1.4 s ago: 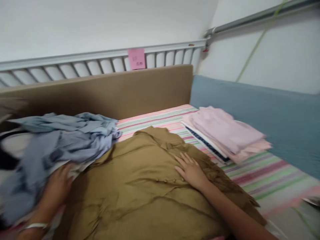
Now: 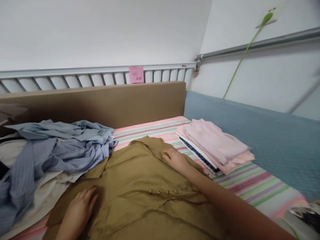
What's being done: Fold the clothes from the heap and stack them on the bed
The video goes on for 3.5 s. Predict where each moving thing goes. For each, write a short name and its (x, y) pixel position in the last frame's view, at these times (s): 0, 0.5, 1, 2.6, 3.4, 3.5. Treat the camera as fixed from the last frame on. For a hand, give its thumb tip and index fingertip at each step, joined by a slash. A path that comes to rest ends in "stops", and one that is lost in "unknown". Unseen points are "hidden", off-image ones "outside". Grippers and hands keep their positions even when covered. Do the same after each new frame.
olive green blouse: (145, 193) (139, 188) (138, 191) (141, 198) (140, 213) (140, 208)
left hand: (97, 195)/(97, 188) (99, 169)/(98, 173) (97, 167)/(99, 171) (71, 161)/(75, 158) (59, 211)/(68, 212) (66, 208)/(76, 202)
right hand: (164, 155)/(163, 153) (132, 144)/(133, 141) (144, 125)/(143, 127) (160, 100)/(164, 100) unknown

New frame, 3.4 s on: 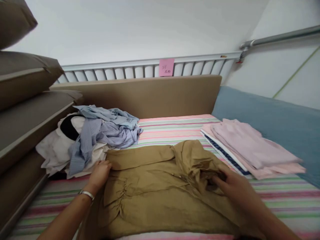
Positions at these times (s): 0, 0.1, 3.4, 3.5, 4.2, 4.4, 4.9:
olive green blouse: (162, 187) (163, 184) (166, 177) (170, 175) (180, 174) (176, 170) (175, 178)
left hand: (107, 168)/(111, 171) (112, 168)/(116, 166) unknown

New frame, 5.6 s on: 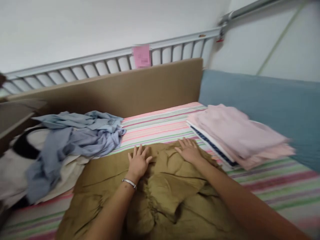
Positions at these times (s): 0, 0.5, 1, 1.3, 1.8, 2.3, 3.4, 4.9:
olive green blouse: (150, 193) (156, 188) (158, 194) (153, 199) (155, 195) (161, 194) (155, 195) (164, 193)
left hand: (150, 157)/(147, 148) (110, 170)/(105, 161) (106, 170)/(101, 162) (135, 198)/(134, 185) (141, 199)/(139, 198) (98, 166)/(95, 165) (100, 171)/(97, 164) (87, 184)/(83, 189)

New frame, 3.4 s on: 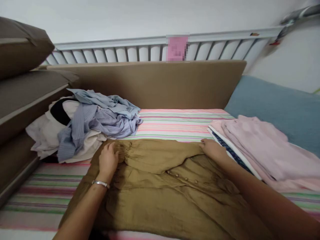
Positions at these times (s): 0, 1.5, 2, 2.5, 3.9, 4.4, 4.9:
olive green blouse: (165, 185) (176, 186) (177, 186) (174, 188) (163, 177) (187, 183) (187, 186)
left hand: (117, 149)/(115, 142) (103, 157)/(98, 160) (100, 157)/(99, 160) (84, 197)/(81, 202) unknown
right hand: (200, 142)/(200, 141) (182, 189)/(173, 183) (184, 183)/(176, 179) (159, 188)/(151, 185) (116, 149)/(116, 143) unknown

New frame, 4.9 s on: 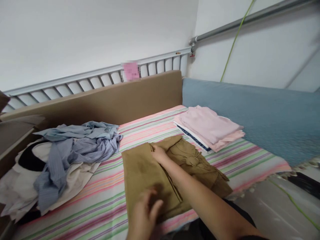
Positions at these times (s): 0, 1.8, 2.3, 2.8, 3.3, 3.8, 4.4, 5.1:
olive green blouse: (167, 177) (150, 190) (142, 188) (132, 206) (165, 195) (168, 187) (165, 185) (147, 182)
left hand: (155, 198)/(154, 192) (114, 183)/(113, 180) (104, 178)/(102, 178) unknown

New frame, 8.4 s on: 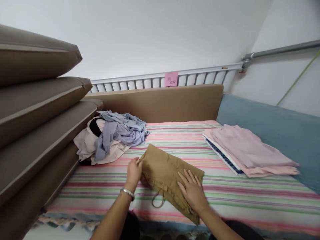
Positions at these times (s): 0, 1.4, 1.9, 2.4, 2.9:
olive green blouse: (170, 179) (167, 175) (165, 174) (165, 170) (235, 157)
left hand: (141, 161)/(141, 158) (142, 159)/(139, 158) (145, 164)/(140, 168) unknown
right hand: (179, 182)/(179, 172) (197, 194)/(199, 184) (191, 193)/(189, 195) (190, 187)/(189, 183) (315, 176)/(292, 168)

